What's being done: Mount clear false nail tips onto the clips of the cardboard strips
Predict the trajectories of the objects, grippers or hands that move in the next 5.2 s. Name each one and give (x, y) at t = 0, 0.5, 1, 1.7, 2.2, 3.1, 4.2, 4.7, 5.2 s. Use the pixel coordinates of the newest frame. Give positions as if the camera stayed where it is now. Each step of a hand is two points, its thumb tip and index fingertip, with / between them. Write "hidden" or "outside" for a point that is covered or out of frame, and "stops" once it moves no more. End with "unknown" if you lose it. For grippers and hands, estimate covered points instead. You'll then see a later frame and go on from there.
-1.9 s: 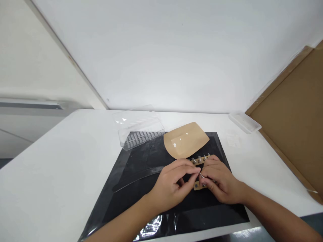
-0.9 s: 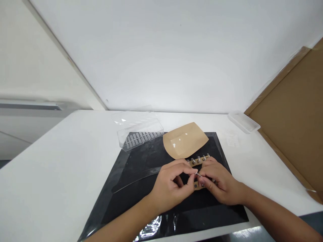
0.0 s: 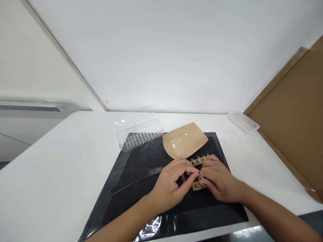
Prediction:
right hand: (200, 181)/(203, 186) (201, 178)/(203, 185) (200, 179)/(204, 186) (199, 179)/(204, 186) (199, 180)/(203, 186) (200, 177)/(201, 187) (200, 175)/(198, 175) (203, 179)/(200, 180) (201, 174)/(199, 174)

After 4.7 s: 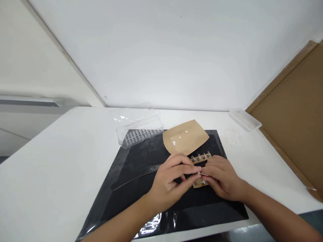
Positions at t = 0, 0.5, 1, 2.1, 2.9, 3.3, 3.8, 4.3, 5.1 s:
small metal nail-tip clip: (202, 174) (199, 169) (198, 171) (197, 177) (198, 177) (199, 174) (200, 173) stops
left hand: (197, 175)/(202, 172) (193, 171)/(199, 171) (193, 171)/(196, 171) (195, 182)/(193, 180) (198, 177)/(194, 181) (200, 175)/(196, 180) (200, 175)/(198, 178) (199, 174)/(198, 180) (200, 169)/(198, 175)
right hand: (203, 177)/(200, 178) (202, 172)/(199, 172) (200, 174)/(199, 175) (199, 179)/(198, 180) (200, 179)/(196, 182) (201, 177)/(196, 180) (201, 177)/(198, 180) (202, 176)/(196, 177) (205, 170)/(198, 173)

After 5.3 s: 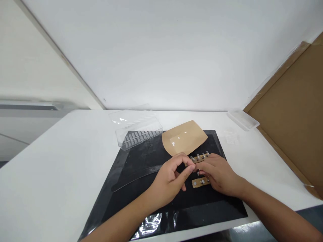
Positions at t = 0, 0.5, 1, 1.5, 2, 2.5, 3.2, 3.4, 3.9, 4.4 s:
small metal nail-tip clip: (199, 172) (196, 164) (198, 160) (198, 174) (195, 183) stops
left hand: (194, 165)/(193, 170) (173, 144)/(174, 144) (171, 144)/(176, 139) (194, 188)/(187, 186) (196, 193)/(185, 187) (193, 192)/(186, 186) (192, 189)/(186, 186) stops
right hand: (202, 169)/(195, 172) (201, 167)/(194, 165) (201, 161)/(196, 159) (197, 174)/(199, 177) (194, 186)/(198, 185) (193, 186)/(197, 184) (196, 185)/(198, 184) (196, 185)/(198, 184) (201, 184)/(204, 180) (203, 181)/(204, 181)

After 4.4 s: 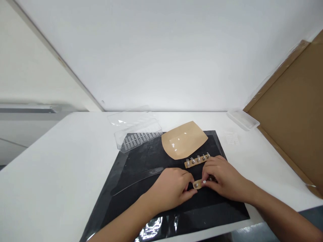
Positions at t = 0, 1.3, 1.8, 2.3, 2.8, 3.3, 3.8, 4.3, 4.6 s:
small metal nail-tip clip: (204, 182) (202, 181) (201, 180) (200, 176) (199, 172) (197, 175) (194, 177) (195, 177) (197, 175)
left hand: (194, 191)/(189, 189) (199, 184)/(203, 184) (196, 179)/(201, 180) (195, 177)/(200, 176) (196, 176)/(200, 174) (198, 176)/(198, 175) (193, 183)/(192, 180) (195, 181)/(194, 179) (197, 177)/(197, 175)
right hand: (204, 183)/(205, 183) (198, 184)/(201, 184) (197, 187)/(202, 184) (202, 179)/(202, 186) (202, 172)/(201, 174) (200, 175)/(203, 178) (197, 180)/(201, 182) (199, 176)/(200, 180) (200, 175)/(200, 178)

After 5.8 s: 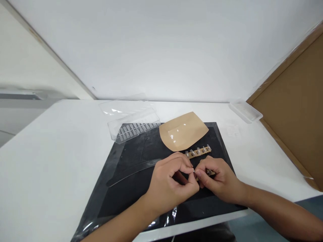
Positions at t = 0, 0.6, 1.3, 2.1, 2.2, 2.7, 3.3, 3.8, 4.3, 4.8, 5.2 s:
small metal nail-tip clip: (194, 171) (195, 174) (198, 173) (199, 173) (202, 172) (201, 163) (203, 168) (202, 175) stops
left hand: (192, 172)/(190, 180) (194, 177)/(189, 183) (200, 180)/(195, 177) (197, 172)/(196, 173) (196, 171)/(196, 173) (181, 141)/(182, 142) (177, 139)/(183, 135) (200, 186)/(197, 173) (197, 180)/(195, 176) stops
right hand: (195, 172)/(201, 183) (194, 176)/(201, 187) (199, 173)/(204, 185) (201, 172)/(200, 179) (201, 172)/(199, 177) (202, 164)/(199, 163) (200, 169)/(202, 170) (201, 178)/(203, 176) (203, 177)/(204, 175) (205, 176)/(204, 175) (205, 175)/(204, 175)

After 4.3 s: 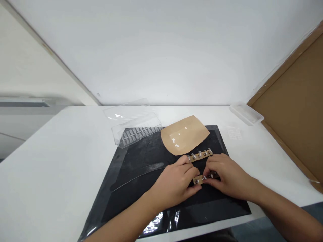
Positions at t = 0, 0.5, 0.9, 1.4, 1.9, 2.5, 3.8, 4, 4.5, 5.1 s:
small metal nail-tip clip: (212, 176) (212, 176) (212, 176) (212, 176) (210, 174) (209, 168) (202, 172) (202, 171) (203, 169) (203, 167)
left hand: (200, 184)/(197, 180) (199, 183)/(197, 180) (199, 183)/(196, 181) (199, 183)/(196, 179) (198, 184)/(197, 179) (204, 188)/(200, 174) (201, 174)/(204, 172) (202, 175)/(205, 172) (201, 173)/(203, 171) (198, 170)/(199, 166)
right hand: (205, 181)/(206, 179) (207, 179)/(206, 179) (207, 179)/(207, 179) (208, 180)/(208, 177) (212, 174)/(210, 176) (211, 170)/(207, 157) (206, 175)/(205, 172) (205, 174)/(205, 174) (203, 171)/(201, 159) (206, 169)/(202, 170)

